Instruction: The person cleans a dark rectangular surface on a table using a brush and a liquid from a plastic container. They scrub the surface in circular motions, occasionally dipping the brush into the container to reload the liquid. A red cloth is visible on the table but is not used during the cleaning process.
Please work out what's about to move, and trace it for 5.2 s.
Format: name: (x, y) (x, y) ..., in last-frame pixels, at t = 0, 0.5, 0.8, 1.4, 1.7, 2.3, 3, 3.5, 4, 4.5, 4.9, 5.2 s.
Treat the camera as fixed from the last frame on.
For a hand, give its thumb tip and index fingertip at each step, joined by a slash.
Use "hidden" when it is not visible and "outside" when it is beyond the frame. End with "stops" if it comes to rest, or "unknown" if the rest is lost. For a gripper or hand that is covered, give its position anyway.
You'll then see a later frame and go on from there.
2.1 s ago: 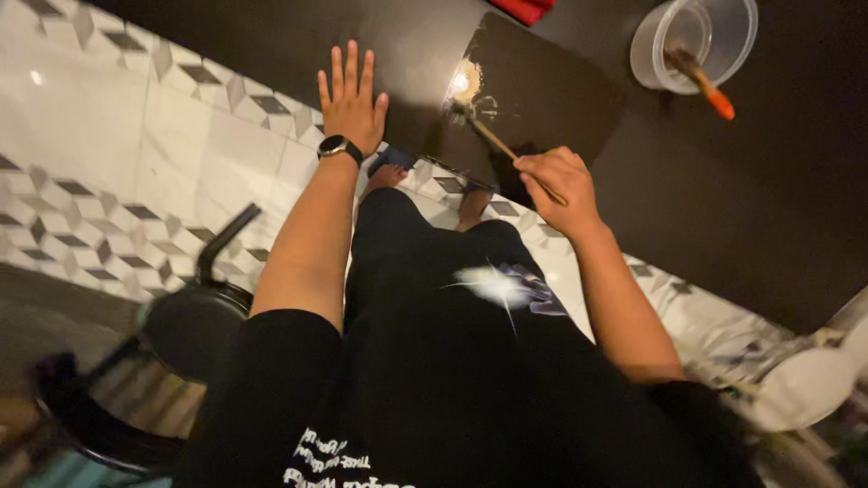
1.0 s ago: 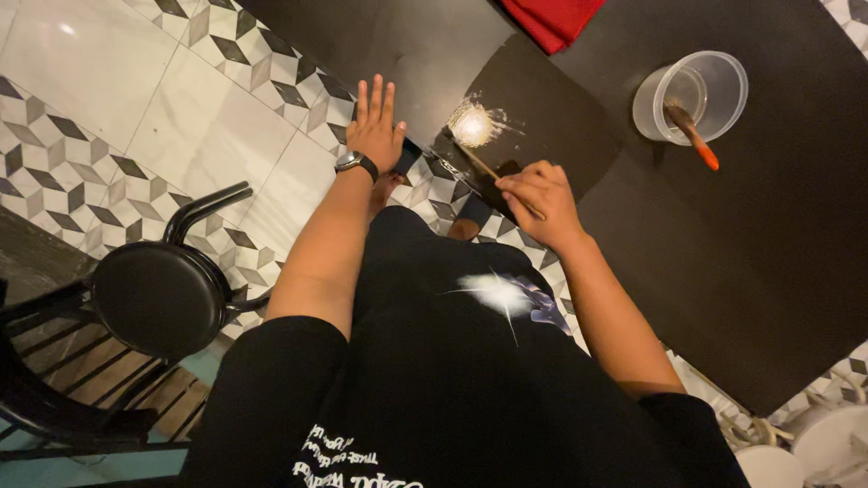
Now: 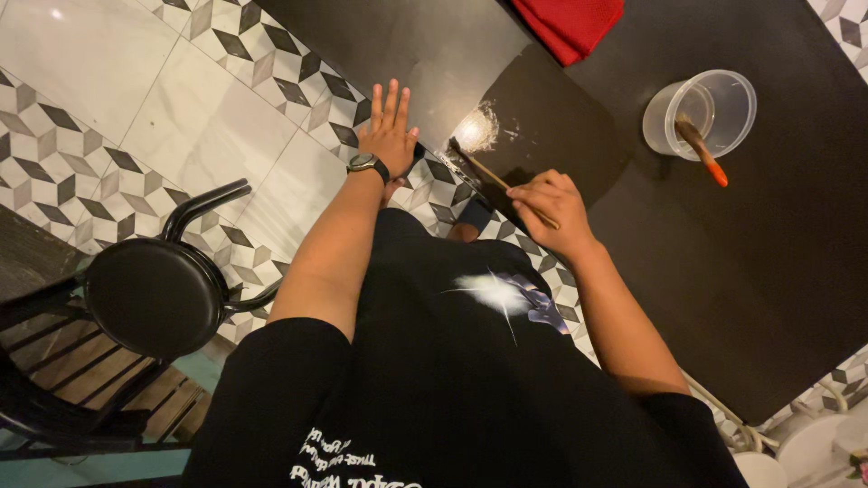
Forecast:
thin wooden paintbrush with black bristles: (502, 184) (547, 158) (505, 193) (493, 196) (492, 192) (489, 194) (542, 168) (555, 166) (576, 194) (566, 214) (566, 180) (571, 127)
left hand: (413, 130)/(406, 89) (414, 130)/(405, 88) (412, 130)/(404, 89) (412, 130)/(405, 88) (411, 129)/(404, 87) (411, 131)/(402, 89) (411, 128)/(402, 86) (403, 119)/(391, 75) (404, 114)/(387, 74) (404, 109)/(382, 70) (402, 110)/(384, 70) (404, 110)/(386, 62)
right hand: (516, 204)/(510, 193) (554, 177)/(554, 169) (520, 210)/(517, 202) (506, 214)/(502, 205) (506, 212)/(501, 202) (504, 213)/(499, 204) (554, 183)/(553, 176) (566, 189)/(565, 188) (582, 206)/(582, 204) (559, 215)/(570, 211) (554, 169)/(558, 163) (564, 127)/(567, 124)

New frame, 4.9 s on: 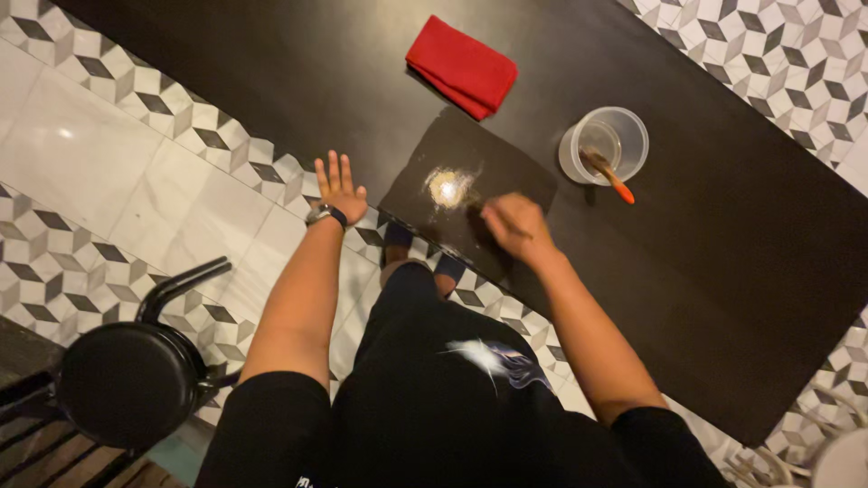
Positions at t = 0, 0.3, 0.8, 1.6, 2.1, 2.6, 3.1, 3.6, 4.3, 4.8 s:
thin wooden paintbrush with black bristles: (499, 221) (493, 177) (467, 214) (465, 202) (452, 214) (460, 203) (485, 225) (515, 234) (487, 231) (444, 209)
left hand: (362, 190)/(344, 162) (362, 190)/(341, 155) (364, 181)/(356, 158) (382, 162)/(381, 132) stops
right hand: (486, 213)/(489, 208) (487, 178)/(489, 176) (453, 214)/(459, 213) (459, 206)/(467, 206) (441, 213)/(449, 214) (457, 207)/(461, 204) (478, 223)/(485, 225) (507, 227)/(511, 230) (477, 227)/(482, 228) (433, 212)/(438, 209)

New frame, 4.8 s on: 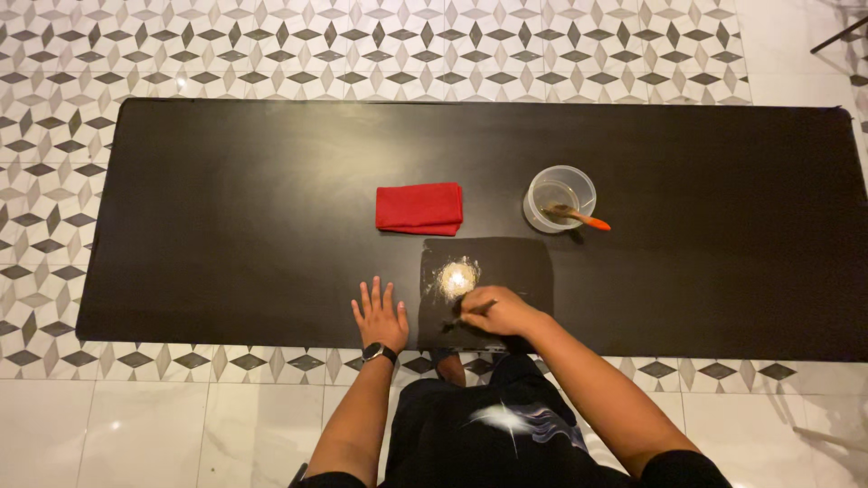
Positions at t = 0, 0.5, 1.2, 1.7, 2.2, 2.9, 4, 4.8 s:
thin wooden paintbrush with black bristles: (472, 313) (539, 302) (535, 306) (466, 289) (468, 316) (460, 307) (457, 280) (468, 272)
left hand: (401, 305)/(388, 283) (403, 305)/(391, 283) (405, 307)/(393, 285) (407, 312)/(395, 291) (407, 314)/(396, 295) stops
right hand: (465, 321)/(467, 316) (532, 303)/(537, 302) (523, 310)/(529, 306) (462, 293)/(468, 291) (459, 323)/(461, 319) (457, 313)/(460, 309) (453, 284)/(455, 279) (465, 275)/(466, 271)

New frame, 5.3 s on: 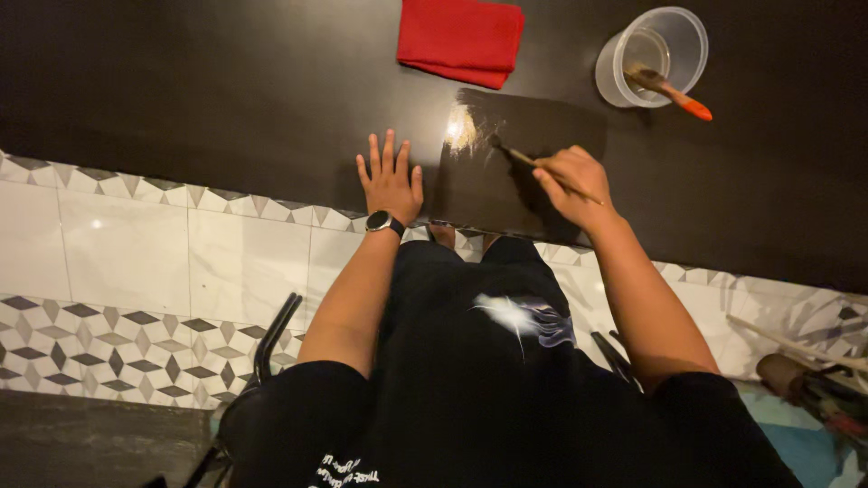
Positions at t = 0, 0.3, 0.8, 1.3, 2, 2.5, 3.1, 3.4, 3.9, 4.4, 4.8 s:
thin wooden paintbrush with black bristles: (544, 169) (602, 197) (599, 259) (625, 265) (539, 202) (557, 213) (500, 162) (478, 164) (477, 155) (526, 195) (535, 213)
left hand: (417, 170)/(406, 142) (421, 167)/(409, 140) (434, 167)/(423, 139) (523, 218)/(527, 201) (564, 206)/(572, 198) (564, 212)/(575, 212) (519, 168)/(529, 166) (500, 156)/(509, 160) (487, 160)/(495, 158) (531, 197)/(545, 197) (546, 225)/(556, 220)
right hand: (537, 174)/(539, 168) (588, 196)/(591, 190) (585, 261)/(589, 252) (611, 261)/(615, 258) (604, 261)/(619, 243) (597, 270)/(605, 260) (595, 258)/(611, 237) (585, 252)/(604, 228) stops

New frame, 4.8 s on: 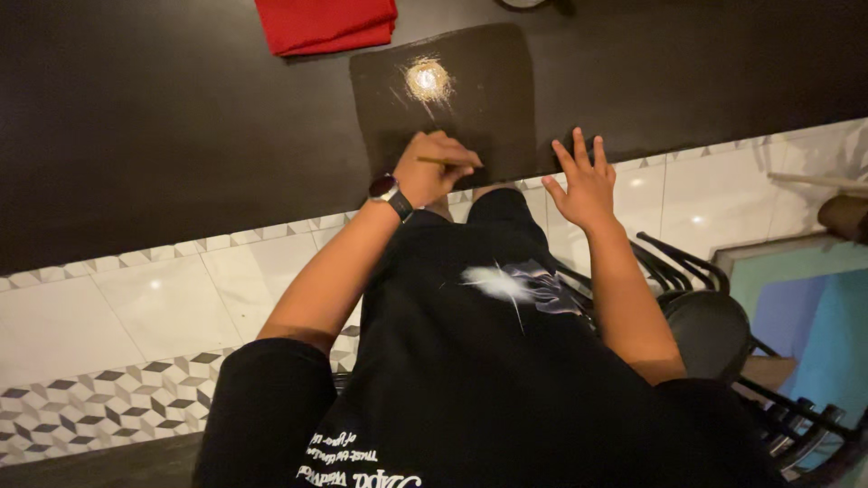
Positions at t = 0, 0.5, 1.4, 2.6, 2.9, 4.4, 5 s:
thin wooden paintbrush with black bristles: (452, 163) (481, 173) (475, 148) (343, 112) (371, 132) (484, 112) (501, 142)
left hand: (468, 171)/(475, 163) (499, 178)/(504, 171) (480, 147)/(494, 145) (356, 117)/(365, 110) (386, 127)/(398, 121) (500, 128)/(512, 118) (512, 140)/(527, 131)

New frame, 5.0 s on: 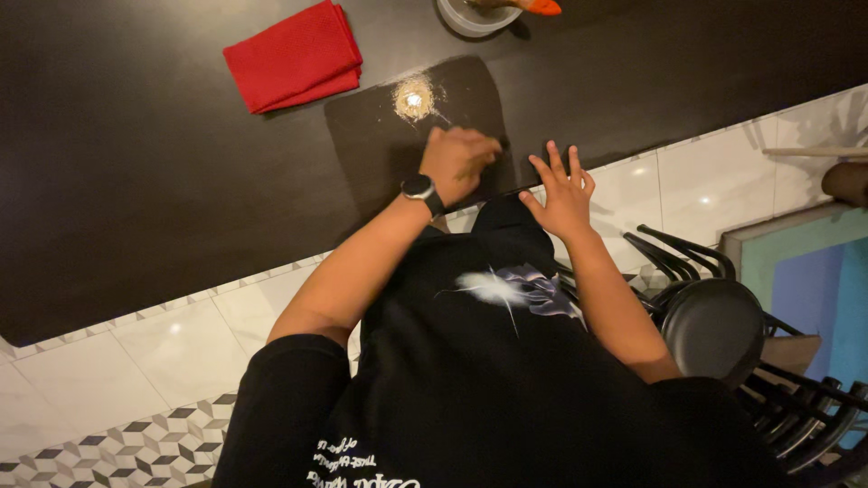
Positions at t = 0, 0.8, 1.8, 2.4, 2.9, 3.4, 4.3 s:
thin wooden paintbrush with black bristles: (475, 163) (394, 154) (350, 180) (388, 175) (442, 139) (472, 156) (394, 127)
left hand: (485, 159)/(498, 149) (406, 152)/(419, 145) (362, 181)/(368, 176) (398, 182)/(403, 176) (457, 143)/(463, 138) (485, 163)/(492, 159) (405, 126)/(414, 118)

